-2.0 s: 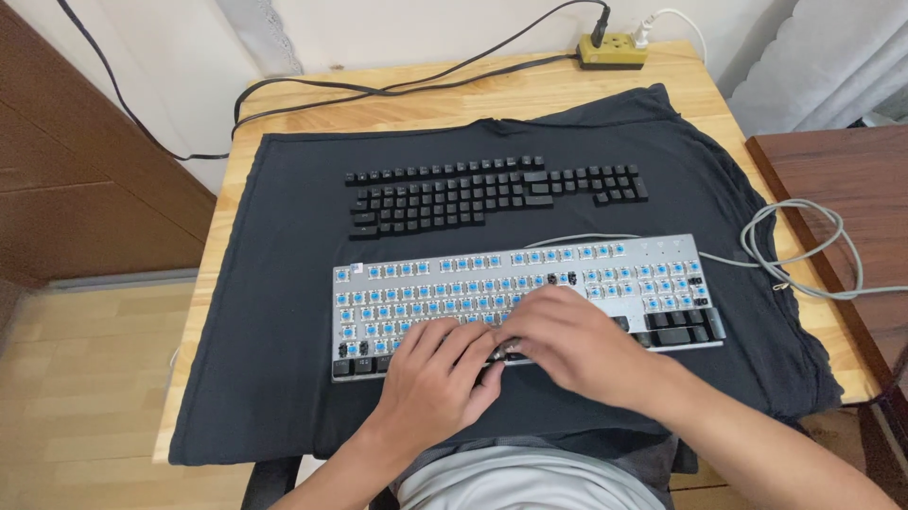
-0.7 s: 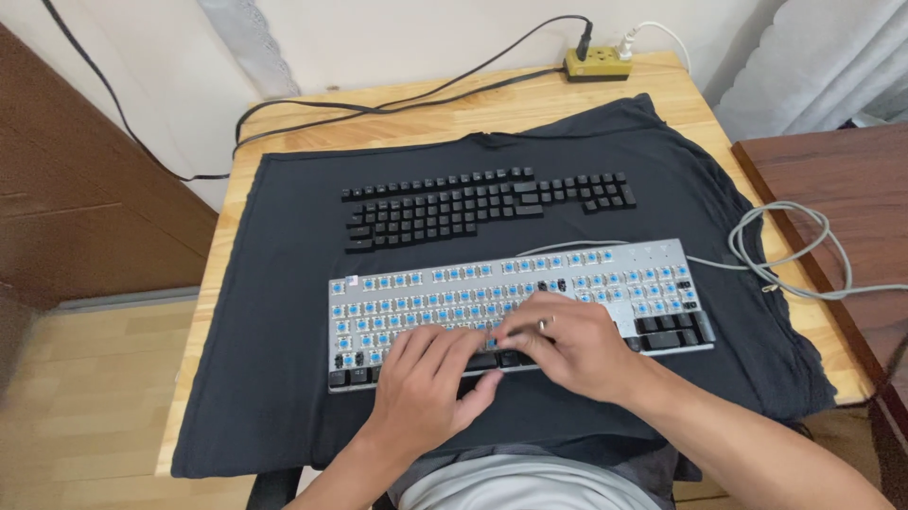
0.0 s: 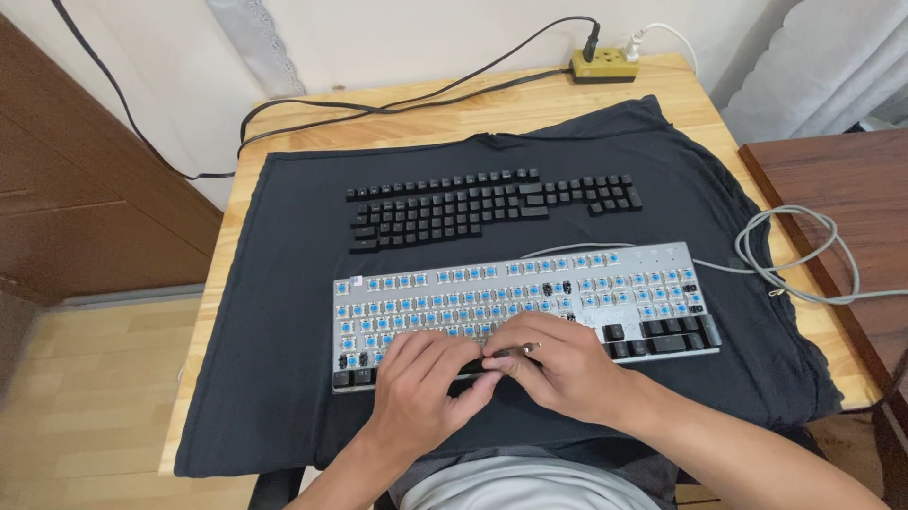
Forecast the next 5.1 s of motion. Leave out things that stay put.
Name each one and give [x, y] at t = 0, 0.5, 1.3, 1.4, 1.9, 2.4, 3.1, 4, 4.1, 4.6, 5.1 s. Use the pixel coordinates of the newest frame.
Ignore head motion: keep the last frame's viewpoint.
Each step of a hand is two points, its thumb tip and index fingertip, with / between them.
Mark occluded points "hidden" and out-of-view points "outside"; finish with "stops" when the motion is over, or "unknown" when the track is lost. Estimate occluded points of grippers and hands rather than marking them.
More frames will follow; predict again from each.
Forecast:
wire keycap puller: [509, 353] [528, 359] [512, 380] [513, 380] [546, 258] [493, 225] [494, 210] [562, 318] [561, 318] [540, 339] [520, 354]
small black keycap: [472, 366] [474, 353] [482, 350] [483, 349] [519, 255] [486, 233] stops
left hand: [489, 362]/[478, 357] [473, 354]/[480, 338] [474, 355]/[475, 342] [475, 354]/[476, 341] [500, 368]/[503, 353] [496, 369]/[503, 353] [496, 370]/[502, 352] [534, 366]/[525, 344] [532, 366]/[523, 344] [535, 365]/[521, 344] [532, 364]/[510, 346]
right hand: [490, 360]/[487, 352] [487, 358]/[487, 347] [485, 359]/[484, 342] [490, 352]/[487, 340] [525, 268]/[522, 249] [496, 236]/[500, 226] [498, 241]/[497, 201] [548, 333]/[543, 322] [547, 334]/[539, 318] [531, 347]/[525, 341] [523, 346]/[514, 342]

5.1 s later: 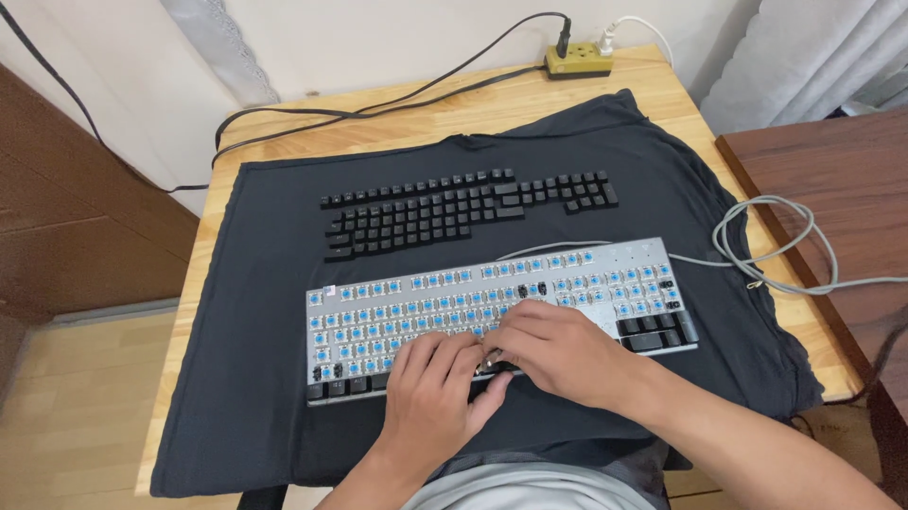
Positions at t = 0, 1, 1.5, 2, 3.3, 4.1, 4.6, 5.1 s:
wire keycap puller: [492, 360] [535, 323] [515, 358] [520, 343] [510, 385] [472, 210] [508, 201] [611, 309]
small black keycap: hidden [508, 340] [473, 367] [485, 361] [485, 345] [477, 230] stops
left hand: [506, 369]/[482, 352] [507, 369]/[485, 356] [499, 362]/[480, 353] [492, 364]/[487, 346] [473, 360]/[472, 344] [478, 367]/[482, 352] [497, 381]/[500, 362] [551, 359]/[529, 336]
right hand: [495, 352]/[486, 347] [512, 332]/[503, 335] [493, 362]/[486, 358] [499, 350]/[492, 341] [496, 350]/[485, 336] [483, 235]/[483, 228] [500, 222]/[512, 213] [600, 315]/[583, 332]

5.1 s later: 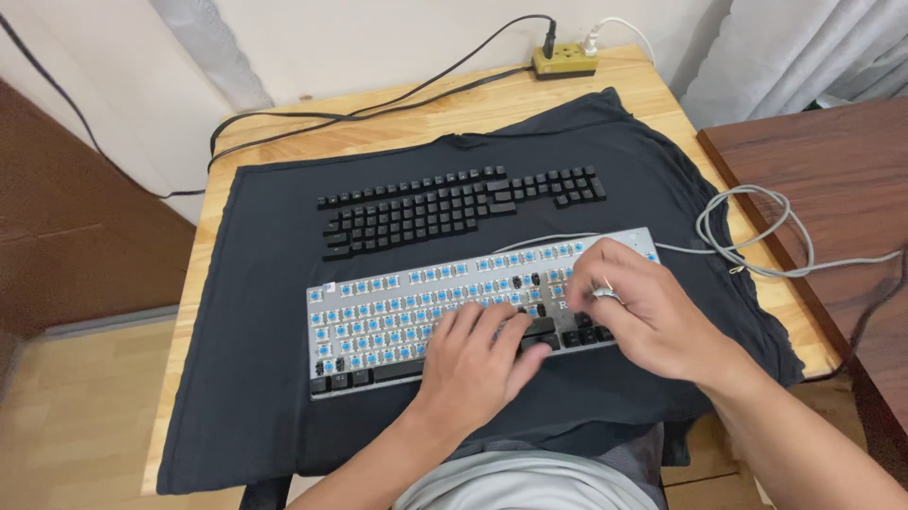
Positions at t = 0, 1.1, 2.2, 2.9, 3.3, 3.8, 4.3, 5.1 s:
wire keycap puller: [603, 292] [547, 308] [546, 309] [547, 307] [549, 295] [542, 239] [503, 204] [595, 249]
long black shift keycap: [538, 326] [534, 327] [540, 323] [540, 319] [536, 299] [524, 240] [496, 219] [503, 217]
left hand: [547, 343]/[526, 322] [529, 341]/[511, 316] [524, 335]/[508, 311] [527, 328]/[513, 308] [522, 304]/[512, 295] [496, 263]/[486, 244] [470, 256]/[469, 262] [568, 340]/[564, 305]
right hand: [593, 298]/[577, 315] [543, 335]/[553, 312] [536, 313]/[559, 324] [543, 312]/[559, 325] [546, 305]/[545, 297] [542, 247]/[538, 235] [510, 220]/[504, 199] [587, 260]/[574, 248]

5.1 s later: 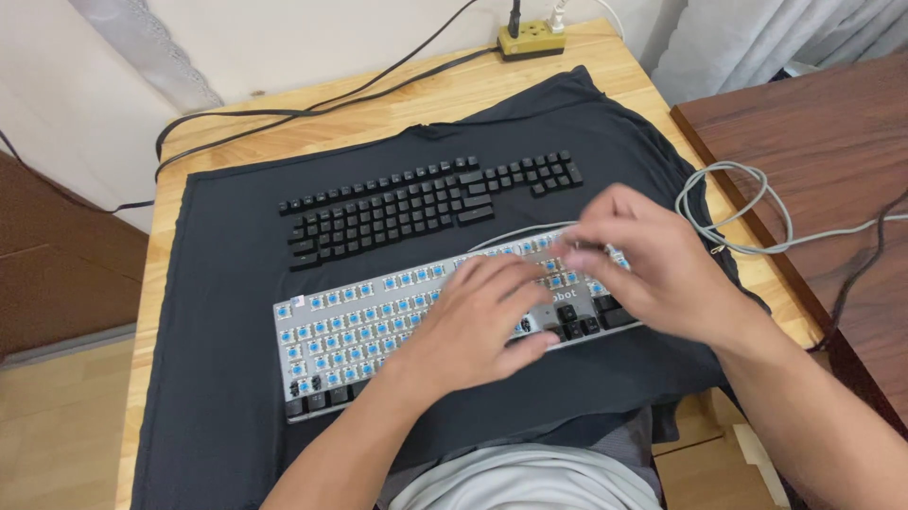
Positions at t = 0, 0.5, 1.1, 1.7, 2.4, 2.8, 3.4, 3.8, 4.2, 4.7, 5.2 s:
wire keycap puller: [576, 245] [599, 284] [578, 308] [613, 283] [575, 299] [581, 295] [564, 307] [564, 290] [560, 250] [508, 187] [512, 184]
small black keycap: [566, 313] [566, 313] [570, 305] [574, 296] [533, 295] [538, 286] [533, 285] [535, 285] [535, 250] [512, 198] [516, 203]
left hand: [554, 341]/[548, 304] [555, 351]/[553, 296] [557, 352]/[555, 303] [573, 354]/[560, 297] [552, 306]/[552, 285] [539, 298]/[550, 266] [530, 294]/[543, 269] [525, 295]/[541, 270] [525, 296]/[533, 249] [528, 306]/[538, 254] [555, 322]/[556, 311]
right hand: [569, 258]/[554, 245] [580, 296]/[576, 281] [564, 315]/[563, 308] [585, 286]/[583, 296] [550, 292]/[544, 290] [557, 291]/[555, 282] [549, 294]/[536, 279] [547, 293]/[541, 277] [545, 260]/[536, 242] [519, 211]/[521, 206] [524, 214]/[515, 189]

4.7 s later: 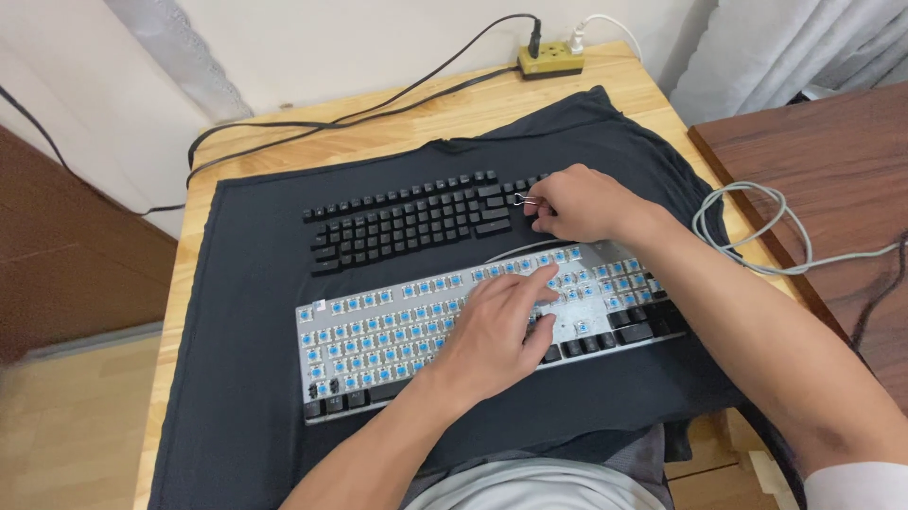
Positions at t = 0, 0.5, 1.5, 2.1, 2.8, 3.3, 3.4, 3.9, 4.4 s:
wire keycap puller: [526, 200] [531, 197] [670, 272] [633, 304] [638, 300] [676, 287] [668, 300] [653, 343] [657, 354]
small black keycap: [619, 319] [619, 319] [619, 319] hidden hidden [634, 304] [627, 311] [601, 341] [600, 333]
left hand: [546, 317]/[557, 266] [572, 333]/[573, 322] [623, 343]/[616, 322] [630, 344]/[614, 311] [629, 348]/[618, 311] [630, 348]/[619, 314] [650, 351]/[619, 320] [622, 338]/[606, 331] [603, 336]/[601, 313]
right hand: [537, 223]/[539, 219] [542, 227]/[534, 202] [656, 287]/[648, 279] [625, 321]/[627, 310] [634, 311]/[633, 314] [650, 293]/[638, 293] [649, 305]/[643, 304] [627, 346]/[621, 334] [612, 343]/[622, 333]

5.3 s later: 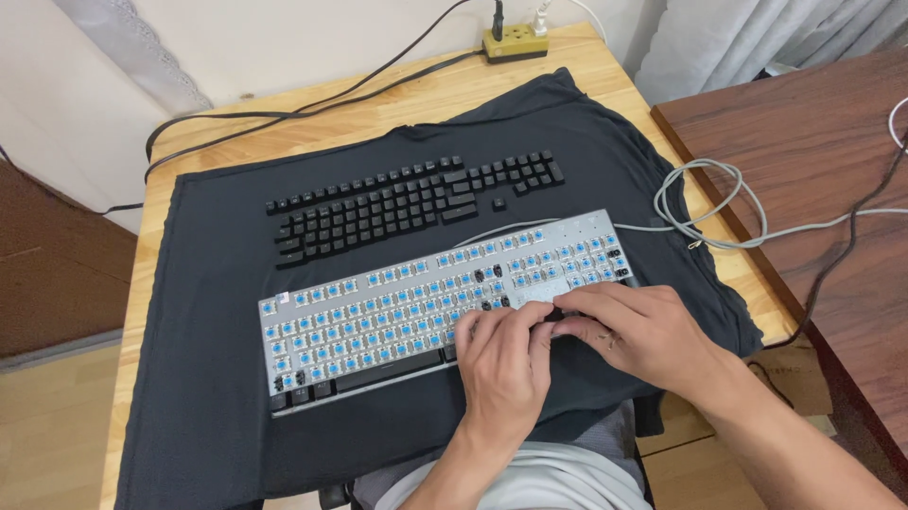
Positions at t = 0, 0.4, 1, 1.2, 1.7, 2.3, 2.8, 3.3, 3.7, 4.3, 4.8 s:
wire keycap puller: [607, 336] [586, 236] [532, 178] [530, 177] [633, 187] [655, 236] [624, 269] [623, 286] [618, 275] [637, 274] [609, 313]
small black keycap: [556, 312] [557, 233] [523, 198] stops
small black keycap: hidden hidden [597, 294] [597, 294] [597, 294] [597, 294] [597, 294] [598, 294] [599, 294] [600, 294] [567, 322]
left hand: [545, 318]/[545, 312] [564, 327]/[561, 314] [556, 324]/[561, 317] [558, 326]/[561, 317] [574, 333]/[573, 316] [606, 321]/[600, 290] [603, 322]/[589, 292] [603, 322]/[588, 287] [604, 321]/[588, 279] [605, 325]/[590, 287] [590, 313]/[578, 303]
right hand: [559, 325]/[562, 299] [563, 242]/[559, 226] [530, 202]/[535, 197] [529, 199]/[530, 194] [628, 197]/[596, 175] [640, 252]/[631, 244] [608, 284]/[606, 288] [597, 296]/[600, 286] [604, 280]/[608, 289] [617, 275]/[609, 281] [591, 311]/[589, 305]

